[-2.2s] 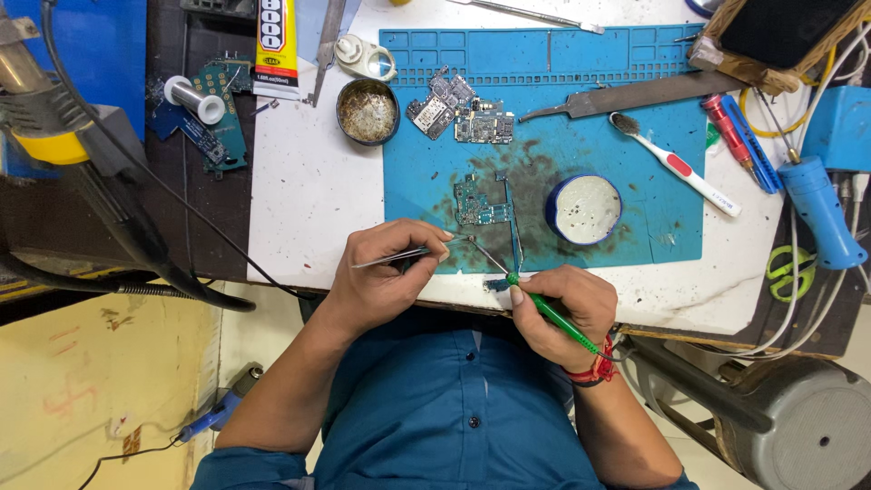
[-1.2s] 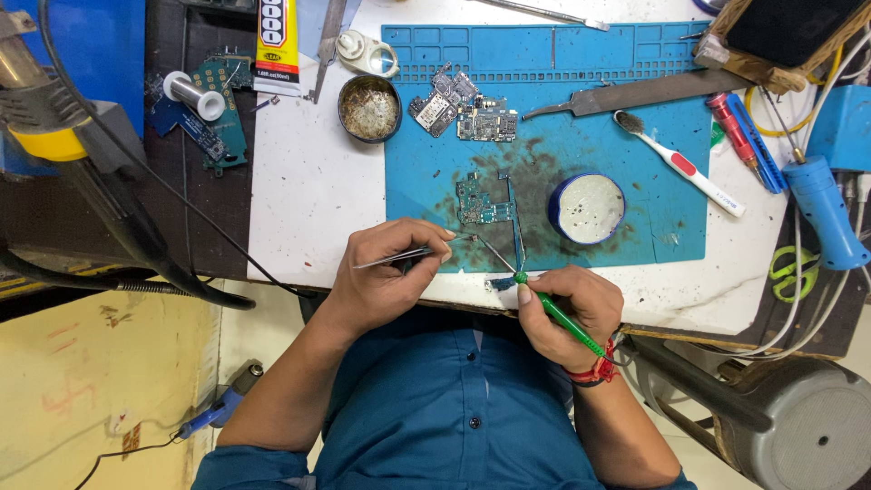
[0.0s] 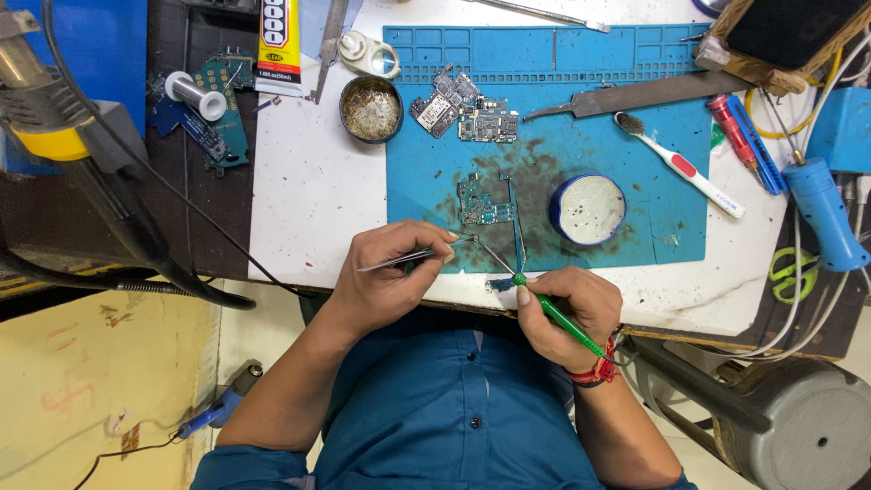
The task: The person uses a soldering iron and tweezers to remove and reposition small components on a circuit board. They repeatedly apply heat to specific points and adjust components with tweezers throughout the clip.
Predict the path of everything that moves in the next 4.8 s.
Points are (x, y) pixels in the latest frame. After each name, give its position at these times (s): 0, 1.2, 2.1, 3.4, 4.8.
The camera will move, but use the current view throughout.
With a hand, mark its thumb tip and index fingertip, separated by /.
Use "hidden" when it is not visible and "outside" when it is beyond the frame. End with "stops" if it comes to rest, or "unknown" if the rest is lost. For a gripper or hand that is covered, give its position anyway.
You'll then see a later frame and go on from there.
green soldering iron: (551, 309) (551, 309) (580, 336) outside hidden
metal tweezers: (407, 257) (407, 255) (397, 251) (401, 259) (536, 301)
left hand: (444, 255)/(445, 252) (440, 255)/(444, 253) (435, 254)/(432, 245) (437, 255)/(427, 244) (466, 231)/(485, 186)
right hand: (523, 286)/(532, 285) (524, 287)/(535, 287) (550, 307)/(558, 310) outside (504, 282)/(517, 267)

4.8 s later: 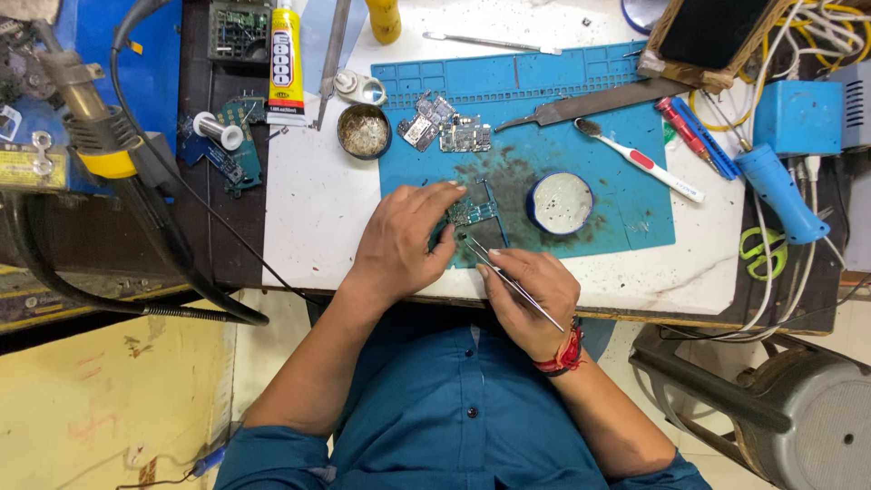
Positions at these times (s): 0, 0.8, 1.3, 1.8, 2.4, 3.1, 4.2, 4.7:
metal tweezers: (514, 283) (507, 285) (544, 280) (546, 275) (523, 251) stops
tiny dark component: (463, 235) (463, 234) (492, 233) (492, 232) (462, 223) (462, 224) hidden hidden
left hand: (449, 229)/(459, 186) (450, 230)/(458, 187) (455, 233)/(455, 185) (462, 237)/(458, 188) (446, 237)/(442, 220) (451, 231)/(447, 216) (448, 237)/(446, 221) (448, 244)/(454, 221)
right hand: (486, 271)/(494, 252) (484, 271)/(487, 256) (513, 262)/(520, 249) (514, 260)/(522, 247) (490, 247)/(490, 231) stops

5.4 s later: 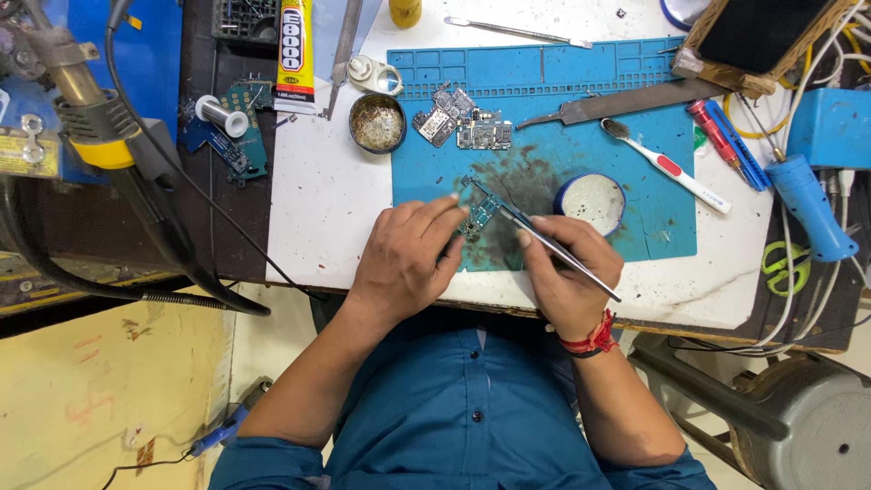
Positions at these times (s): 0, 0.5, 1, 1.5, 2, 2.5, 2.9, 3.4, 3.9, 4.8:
metal tweezers: (558, 250) (534, 278) (529, 253) (527, 247) (526, 248) (526, 248) (527, 248) (525, 250) (538, 260) (621, 416)
black and yellow hot air gun: (103, 154) (103, 154) (103, 154) (103, 154) (103, 154) (103, 154) (103, 154) (103, 154) (103, 154) (56, 146)
left hand: (459, 243)/(463, 206) (460, 242)/(463, 199) (461, 240)/(463, 202) (460, 242)/(462, 203) (460, 242)/(462, 203) (460, 242)/(462, 203) (460, 240)/(461, 203) (459, 242)/(461, 203) (453, 248)/(453, 210) (182, 260)/(124, 243)
right hand: (524, 236)/(537, 222) (501, 256)/(510, 242) (498, 253)/(505, 237) (498, 251)/(505, 237) (499, 251)/(506, 237) (499, 251)/(506, 237) (499, 251)/(505, 237) (498, 251)/(505, 237) (508, 247)/(519, 231) (503, 324)/(501, 316)

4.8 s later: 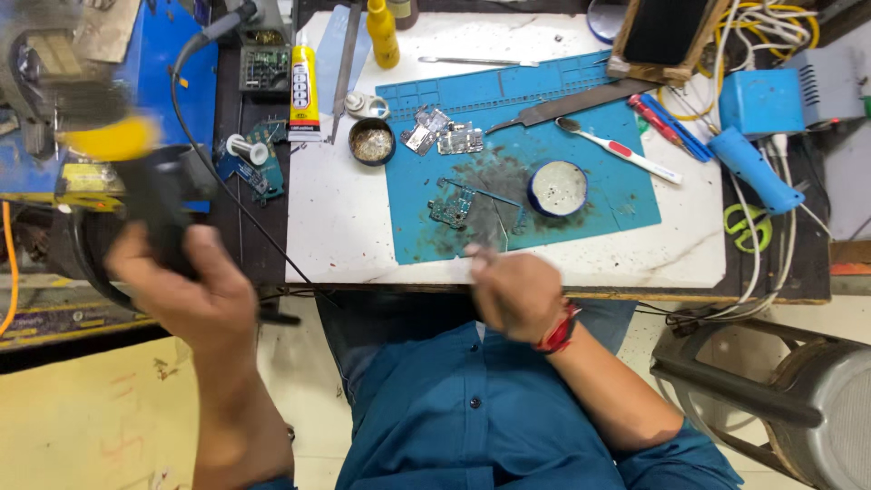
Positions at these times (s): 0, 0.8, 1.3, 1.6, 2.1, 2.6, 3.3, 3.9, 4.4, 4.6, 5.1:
metal tweezers: (502, 238) (502, 238) (502, 238) (508, 179) (515, 158) (524, 172) (473, 156) (483, 149) (480, 150) (477, 152) (473, 152)
black and yellow hot air gun: (114, 140) (463, 212) (342, 253) (391, 227) (394, 207) (410, 141) (399, 143) (410, 129) (404, 138) stops
left hand: (205, 225)/(160, 216) (426, 325)/(410, 269) (249, 305)/(251, 279) (388, 200)/(372, 202) (390, 180)/(379, 199) (423, 73)/(403, 100) (415, 92)/(396, 120) (411, 67)/(398, 105) (408, 84)/(393, 112) stops
right hand: (477, 275)/(471, 261) (432, 272)/(432, 255) (482, 245)/(503, 203) (464, 240)/(483, 183) (469, 219)/(485, 175) (505, 224)/(509, 204) (493, 222)/(493, 206) (494, 220)/(495, 206) (492, 223)/(494, 208) stops

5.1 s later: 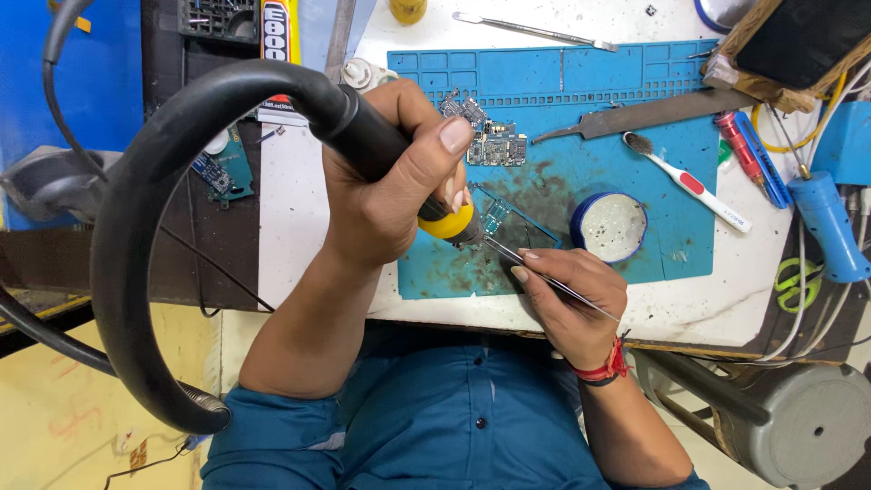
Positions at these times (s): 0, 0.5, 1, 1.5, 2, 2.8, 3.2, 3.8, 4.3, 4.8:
left hand: (454, 131)/(431, 172) (457, 128)/(429, 172) (461, 132)/(431, 171) (466, 132)/(435, 174) (469, 135)/(442, 174) (470, 134)/(444, 173) stops

